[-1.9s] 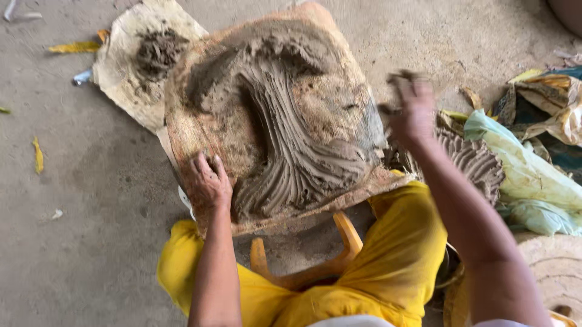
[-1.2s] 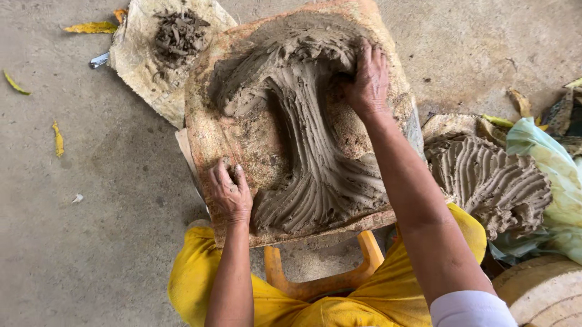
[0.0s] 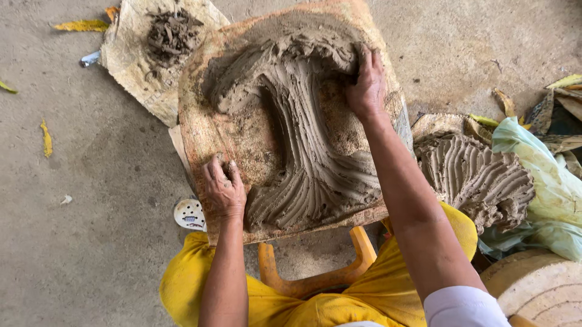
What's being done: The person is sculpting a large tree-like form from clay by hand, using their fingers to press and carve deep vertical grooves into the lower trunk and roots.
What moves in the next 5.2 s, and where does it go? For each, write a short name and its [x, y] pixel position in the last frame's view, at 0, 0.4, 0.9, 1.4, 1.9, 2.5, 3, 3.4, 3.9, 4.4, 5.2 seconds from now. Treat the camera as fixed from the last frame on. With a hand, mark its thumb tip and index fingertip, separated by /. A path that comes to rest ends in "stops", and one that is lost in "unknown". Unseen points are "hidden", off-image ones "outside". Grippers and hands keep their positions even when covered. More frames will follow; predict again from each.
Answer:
left hand: [232, 165]/[215, 157] [232, 165]/[216, 157] [233, 166]/[216, 159] [234, 166]/[218, 159] [234, 166]/[217, 158] [234, 163]/[217, 155] [234, 162]/[217, 155] [233, 162]/[218, 154] [229, 164]/[215, 153] [248, 238]/[220, 220] [269, 280]/[250, 256]
right hand: [341, 79]/[361, 41] [319, 82]/[364, 46] [335, 71]/[356, 35] [335, 78]/[347, 36] [334, 81]/[355, 45] [342, 115]/[345, 95] [328, 102]/[340, 90] [306, 93]/[306, 82] [364, 187]/[365, 179] [511, 223]/[559, 220] [385, 262]/[383, 256]

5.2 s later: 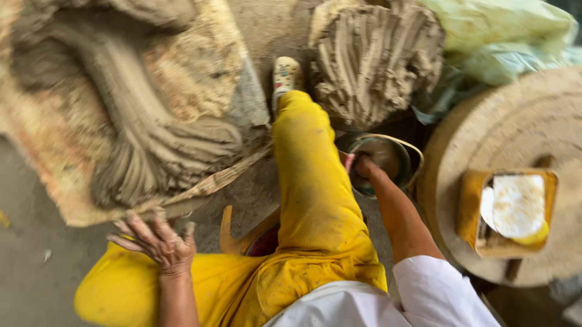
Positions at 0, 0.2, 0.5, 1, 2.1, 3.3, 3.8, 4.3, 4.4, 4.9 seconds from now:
woven sack-covered work board: [127, 91] [127, 91] [127, 91] [154, 106] [154, 104] [139, 105] [140, 104] [147, 98] stops
tree-shaped clay sculpture: [123, 86] [123, 86] [123, 86] [140, 103] [140, 104] [126, 101] [129, 100] [132, 89] stops
left hand: [188, 224]/[151, 208] [138, 235]/[92, 225] [179, 214]/[155, 200] [181, 208]/[170, 195] [176, 204]/[171, 196] [194, 206]/[182, 190] [197, 203]/[187, 180] [202, 197]/[195, 176] [203, 198]/[194, 177] [202, 198]/[188, 181]
right hand: [354, 172]/[352, 168] [354, 176]/[352, 173] [352, 174]/[351, 168] [318, 153]/[318, 144] [323, 157]/[326, 144] [325, 157]/[331, 141] [349, 169]/[359, 148] [367, 201]/[370, 192] [370, 186]/[372, 184] [354, 146]/[354, 145]

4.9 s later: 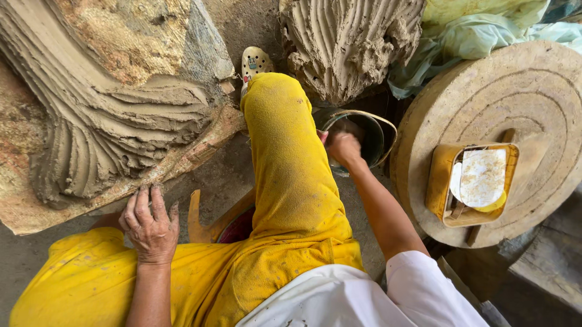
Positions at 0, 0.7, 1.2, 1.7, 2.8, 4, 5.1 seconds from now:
woven sack-covered work board: [91, 91] [91, 91] [91, 91] [91, 91] [91, 91] [91, 91] [100, 71]
tree-shaped clay sculpture: [68, 80] [68, 80] [68, 80] [68, 80] [68, 80] [68, 80] [93, 61]
left hand: [173, 204]/[155, 187] [174, 204]/[154, 188] [175, 206]/[154, 188] [172, 204]/[148, 191] [176, 204]/[155, 187] [124, 205]/[108, 199] [20, 186]/outside
right hand: [335, 139]/[334, 137] [383, 89]/[387, 92] [376, 104]/[373, 114] [356, 105]/[371, 98] [334, 155]/[328, 153] [396, 130]/[392, 133] [181, 104]/[177, 87]

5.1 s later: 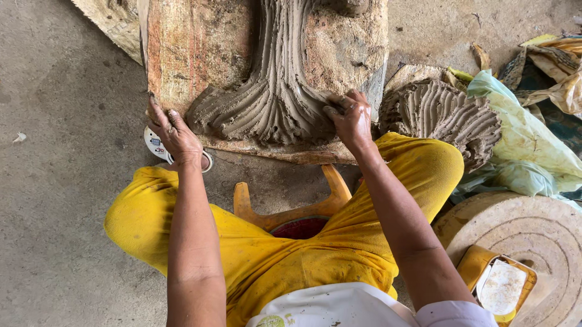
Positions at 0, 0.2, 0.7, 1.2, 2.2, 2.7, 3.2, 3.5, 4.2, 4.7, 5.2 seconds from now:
woven sack-covered work board: [268, 56] [267, 57] [269, 56] [270, 56] [270, 44] [272, 40] [272, 41] [269, 44] [273, 44] stops
tree-shaped clay sculpture: [280, 50] [279, 51] [280, 49] [283, 49] [279, 38] [281, 36] [283, 38] [278, 39] stops
left hand: [169, 108]/[148, 95] [169, 109]/[149, 96] [171, 109]/[150, 97] [174, 110]/[152, 98] [182, 117]/[159, 107] [193, 128]/[171, 120] [182, 96]/[148, 89] [189, 104]/[156, 100] [204, 114]/[170, 114] [215, 123]/[180, 125] [223, 131]/[191, 136]
right hand: [326, 109]/[331, 96] [336, 115]/[341, 106] [332, 112]/[326, 106] [337, 132]/[327, 128] [310, 132]/[306, 123] [316, 140]/[303, 119] [291, 130]/[298, 110] [295, 96]/[298, 90] [292, 96]/[293, 88] [279, 102]/[291, 83] [254, 118]/[274, 97]

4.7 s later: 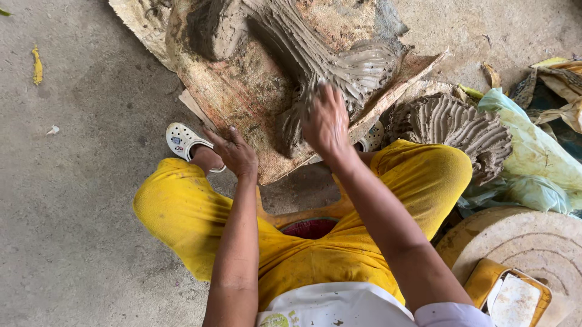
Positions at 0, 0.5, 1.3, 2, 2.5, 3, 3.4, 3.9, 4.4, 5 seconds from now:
woven sack-covered work board: [293, 56] [291, 59] [289, 53] [291, 55] [285, 52] [289, 56] [290, 54] [303, 65] [293, 55] [294, 52]
left hand: [233, 127]/[200, 128] [240, 135]/[209, 139] [247, 136]/[214, 143] [248, 138]/[217, 146] [244, 135]/[218, 142] [243, 133]/[211, 137] [244, 130]/[216, 135] [251, 132]/[220, 134] [239, 129]/[207, 133] [239, 130]/[207, 134]
right hand: [296, 108]/[309, 91] [271, 123]/[291, 104] [292, 106]/[299, 99] [277, 138]/[285, 132] [284, 152]/[283, 133] [286, 146]/[282, 118] [284, 156]/[278, 138] [326, 106]/[320, 103] [290, 151]/[288, 138] [308, 120]/[302, 105]

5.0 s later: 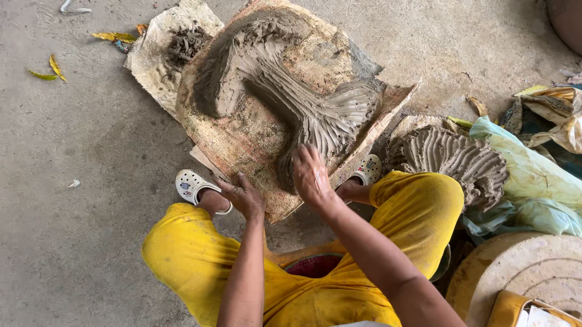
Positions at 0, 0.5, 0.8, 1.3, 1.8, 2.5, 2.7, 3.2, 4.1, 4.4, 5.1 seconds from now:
tree-shaped clay sculpture: [286, 94] [283, 96] [284, 95] [287, 95] [287, 94] [288, 95] [289, 96] [288, 98] [294, 106] [291, 95] [295, 99]
left hand: [241, 174]/[212, 179] [241, 174]/[211, 179] [239, 172]/[210, 178] [240, 172]/[211, 176] [239, 172]/[209, 176] [240, 172]/[209, 176] [240, 172]/[208, 176] [237, 172]/[206, 174] [227, 165]/[197, 167] [229, 170]/[199, 175] [222, 165]/[193, 164]
right hand: [302, 160]/[295, 147] [305, 167]/[303, 170] [312, 139]/[307, 131] [311, 165]/[307, 164] [300, 192]/[296, 177] [305, 155]/[297, 144] [298, 185]/[289, 178] [322, 134]/[313, 129] [331, 164]/[320, 156] [330, 148]/[326, 148] [319, 142]/[317, 138]

